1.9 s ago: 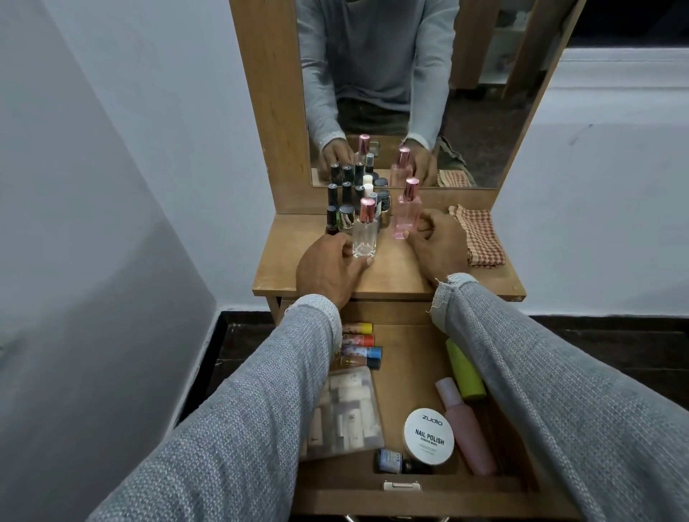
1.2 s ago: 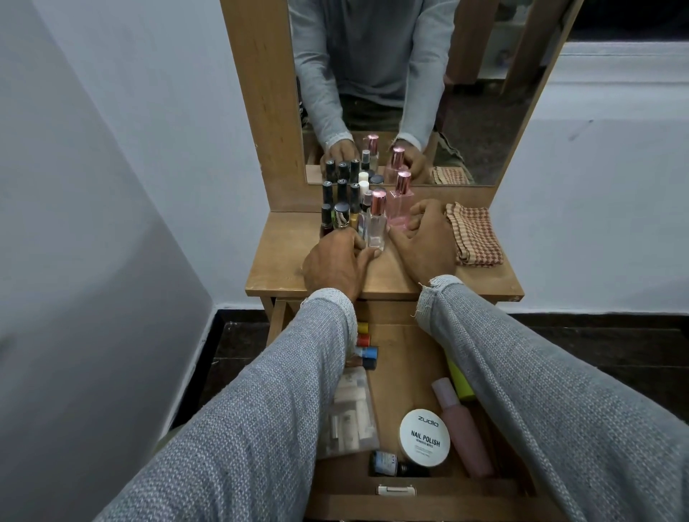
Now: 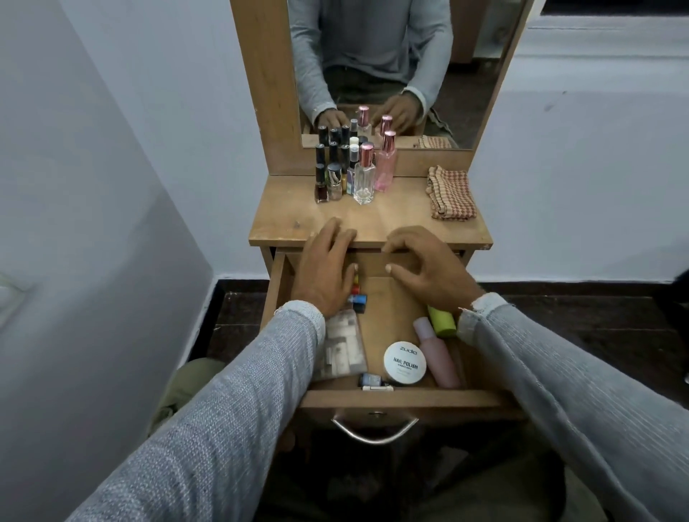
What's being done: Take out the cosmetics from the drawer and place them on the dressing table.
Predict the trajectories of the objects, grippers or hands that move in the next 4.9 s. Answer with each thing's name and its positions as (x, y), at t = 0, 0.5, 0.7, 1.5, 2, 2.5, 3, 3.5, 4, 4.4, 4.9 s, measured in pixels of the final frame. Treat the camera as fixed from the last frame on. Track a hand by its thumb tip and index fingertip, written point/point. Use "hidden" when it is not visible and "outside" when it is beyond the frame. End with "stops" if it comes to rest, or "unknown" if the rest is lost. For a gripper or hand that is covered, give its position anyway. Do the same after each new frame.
round white jar: (405, 362) (404, 363) (396, 344) (317, 236) (278, 213) stops
pink plastic bottle with white cap: (437, 354) (437, 354) (437, 354) (437, 354) (437, 354) (437, 354) (437, 354) (437, 354) (437, 354) (436, 360) (398, 333)
left hand: (350, 265)/(350, 235) (336, 289)/(341, 250) (334, 290)/(339, 254) (330, 258)/(303, 220) (296, 227)/(265, 202) (296, 247)/(242, 204) (328, 297)/(329, 263) (330, 297)/(331, 280) (343, 301)/(349, 289) (361, 317)/(366, 314) (387, 327)/(379, 317)
right hand: (390, 268)/(387, 253) (400, 376)/(380, 344) (397, 366)/(382, 323) (357, 295)/(363, 248) (374, 302)/(375, 269) (388, 307)/(388, 278) (411, 301)/(409, 290) (400, 302)/(397, 293) (421, 293)/(418, 287) (413, 335)/(414, 312) (387, 307)/(392, 292)

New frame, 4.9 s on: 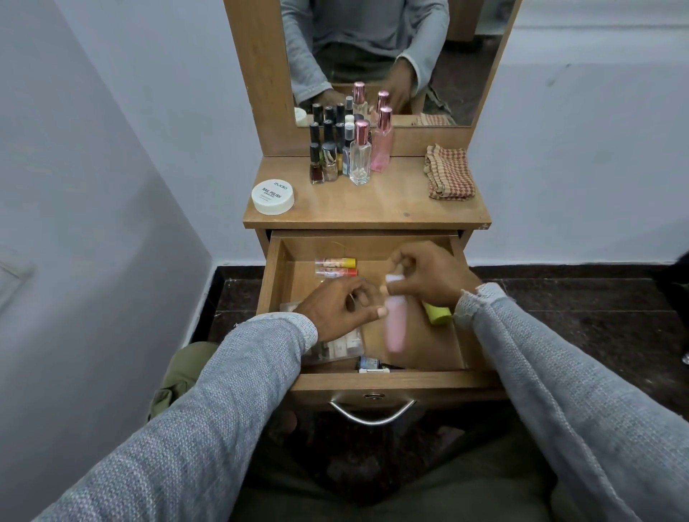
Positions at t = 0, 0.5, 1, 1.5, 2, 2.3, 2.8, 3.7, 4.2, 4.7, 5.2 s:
pink plastic bottle with white cap: (395, 314) (358, 264) (388, 231) (413, 128) (401, 123) (401, 123) (396, 113) stops
lime green bottle: (436, 311) (436, 311) (436, 311) (436, 311) (436, 311) (436, 311) (436, 311) (406, 289) (389, 269) (403, 181) (394, 152)
left hand: (383, 309)/(376, 299) (372, 289)/(362, 274) (394, 263)/(383, 255) (405, 283)/(399, 261) (389, 283)/(388, 264) (388, 286)/(387, 265) (387, 287)/(387, 268) (375, 294)/(380, 273) (393, 294)/(393, 275) (386, 291)/(376, 276) (376, 291)/(378, 274)
right hand: (383, 289)/(388, 274) (388, 253)/(397, 251) (369, 242)/(384, 238) (395, 133)/(412, 127) (398, 142)/(408, 128) (401, 148)/(412, 122) (409, 166)/(423, 154) (401, 301)/(407, 268) (381, 287)/(391, 252) (383, 198)/(404, 166) (387, 172)/(405, 150)

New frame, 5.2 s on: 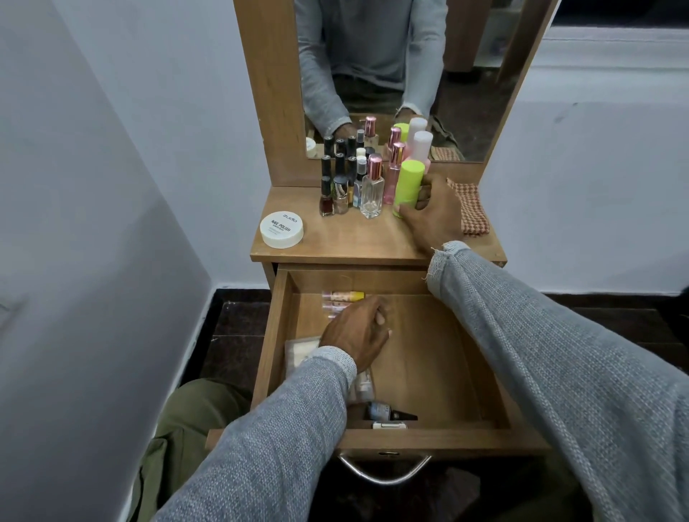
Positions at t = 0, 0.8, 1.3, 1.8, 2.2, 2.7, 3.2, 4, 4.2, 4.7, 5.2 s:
round white jar: (281, 228) (281, 228) (281, 228) (281, 228) (281, 228) (281, 228) (281, 228) (281, 228) (281, 228) (282, 227) (243, 208)
small blue-labelled bottle with black cap: (386, 412) (382, 410) (392, 394) (397, 307) (409, 242) (396, 202) stops
clear plastic box of false nails: (312, 358) (312, 358) (312, 358) (312, 358) (312, 358) (312, 358) (312, 358) (332, 370) (327, 364) (331, 288) (314, 250)
left hand: (387, 329)/(389, 311) (359, 313)/(374, 310) (363, 320)/(379, 314) (398, 321)/(396, 308) (383, 298)/(379, 279) (376, 302)/(379, 287) (347, 302)/(355, 290) (306, 298)/(314, 287) (279, 276)/(285, 265) (288, 244)/(267, 199) (264, 215)/(232, 185)
right hand: (399, 205)/(418, 184) (395, 410)/(396, 402) (406, 399)/(414, 392) (395, 307)/(400, 294) (390, 254)/(397, 243) (389, 217)/(403, 204) (398, 245)/(405, 235) (339, 361)/(352, 362) (345, 355)/(362, 339) (357, 277)/(372, 254) (327, 249)/(360, 236)

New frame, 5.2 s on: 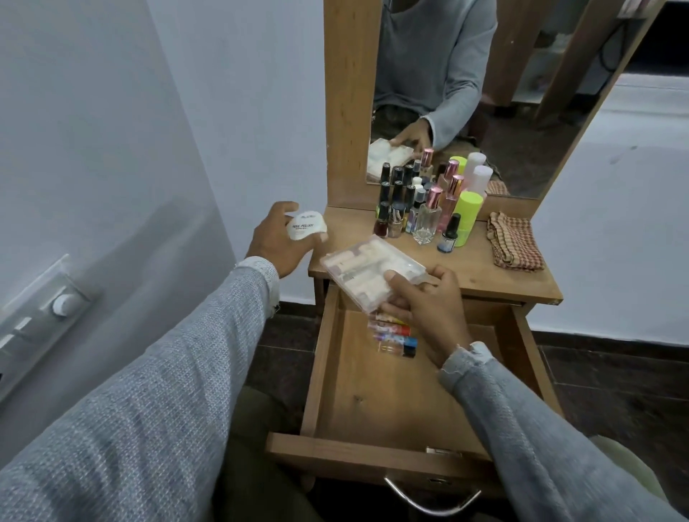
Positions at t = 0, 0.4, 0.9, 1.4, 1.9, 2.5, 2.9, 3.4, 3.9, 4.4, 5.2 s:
round white jar: (307, 226) (314, 238) (326, 241) (339, 220) stops
clear plastic box of false nails: (372, 271) (349, 262) (347, 249) (344, 242) (344, 235) stops
small tube with red cap: (388, 327) (388, 327) (388, 327) (388, 327) (388, 327) (388, 327) (388, 327) (388, 327) (403, 331) (398, 332) (408, 250)
small tube with blue cap: (395, 339) (395, 339) (395, 339) (395, 339) (395, 339) (395, 339) (395, 339) (395, 339) (400, 341) (403, 346) (433, 301)
left hand: (327, 235)/(298, 205) (333, 249)/(305, 214) (344, 262)/(306, 209) (334, 243)/(316, 222) (335, 235)/(314, 214) (329, 247)/(298, 227) (348, 274)/(342, 258) (379, 331)/(386, 307) (371, 339)/(380, 312) (372, 341)/(376, 317) (383, 247)/(389, 237)
right hand: (389, 273)/(419, 262) (343, 288)/(383, 268) (361, 281)/(369, 264) (358, 262)/(357, 253) (352, 257)/(355, 243) (366, 264)/(367, 245) (411, 313)/(412, 304) (423, 342)/(417, 330) (423, 341)/(417, 341) (421, 348)/(416, 340) (450, 315)/(450, 299)

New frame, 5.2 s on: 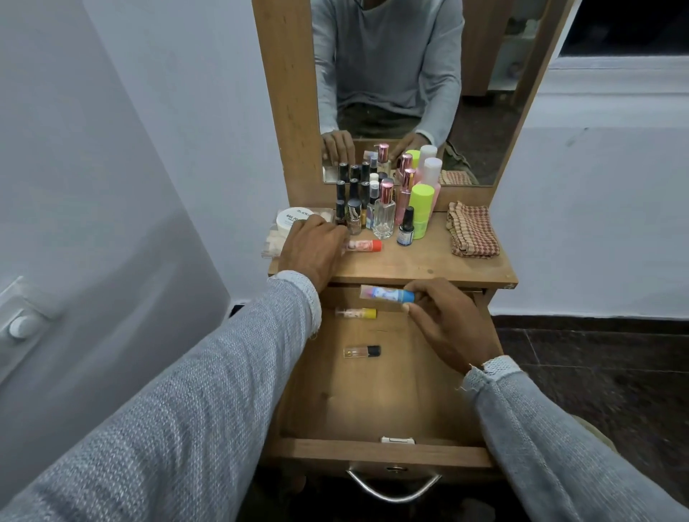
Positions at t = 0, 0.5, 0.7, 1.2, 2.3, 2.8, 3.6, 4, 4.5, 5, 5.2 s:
small tube with blue cap: (389, 294) (365, 248) (361, 245) stops
small tube with yellow cap: (356, 313) (356, 313) (356, 313) (356, 313) (356, 313) (367, 319) (386, 330) (409, 325) (396, 307) (370, 260) (368, 258)
small clear vial with black cap: (363, 351) (363, 351) (363, 351) (363, 351) (360, 333) (340, 311) (346, 293) (368, 254) (364, 254) stops
left hand: (340, 244)/(346, 234) (326, 256)/(334, 242) (327, 267)/(331, 261) (361, 334)/(364, 313) (352, 331)/(351, 320) (330, 317)/(332, 312) (339, 299)/(336, 292) (359, 253)/(357, 240) (348, 255)/(344, 240) (333, 257)/(333, 246) (329, 264)/(328, 251)
right hand: (406, 306)/(405, 290) (380, 254)/(380, 242) (376, 250)/(378, 239) (379, 253)/(381, 244) (377, 291)/(376, 273) (372, 329)/(358, 310) (392, 338)/(389, 322) (418, 334)/(415, 315) (408, 323)/(405, 300) (380, 263)/(379, 243) (380, 264)/(384, 237)

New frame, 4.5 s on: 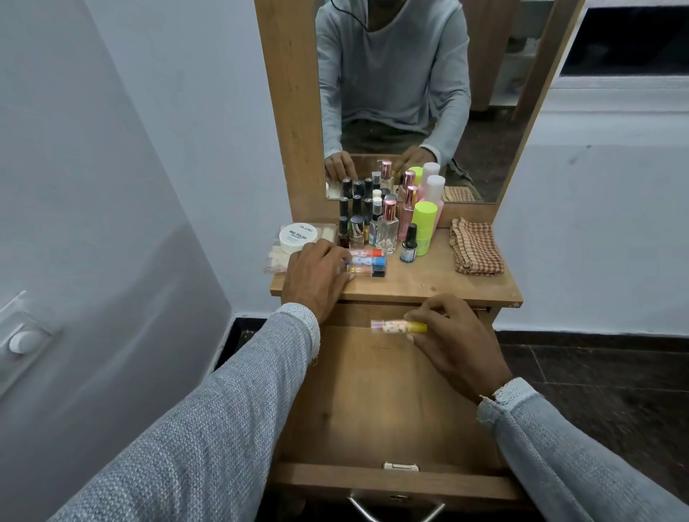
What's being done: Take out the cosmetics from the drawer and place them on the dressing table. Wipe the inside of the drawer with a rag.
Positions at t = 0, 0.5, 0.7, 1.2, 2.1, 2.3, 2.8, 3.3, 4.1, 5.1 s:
small tube with yellow cap: (399, 326) (373, 277) (371, 276) (368, 274) hidden hidden (367, 275) stops
red checkered rag: (476, 246) (476, 246) (476, 246) (476, 246) (461, 236) (459, 237) (471, 245) (370, 345) (346, 355) (380, 343)
left hand: (351, 271)/(348, 256) (336, 274)/(336, 263) (332, 281)/(331, 268) (329, 281)/(329, 269) (403, 280)/(407, 247) (406, 287)/(409, 257) (318, 316)/(314, 295) (301, 319)/(294, 310) (297, 326)/(303, 327) (296, 325)/(301, 329)
right hand: (411, 343)/(409, 319) (383, 280)/(382, 260) (383, 281)/(388, 254) (382, 281)/(387, 259) (450, 242)/(461, 219) (455, 246)/(461, 220) (473, 254)/(467, 234) (389, 356)/(362, 327) (347, 371)/(343, 344) (383, 363)/(386, 341)

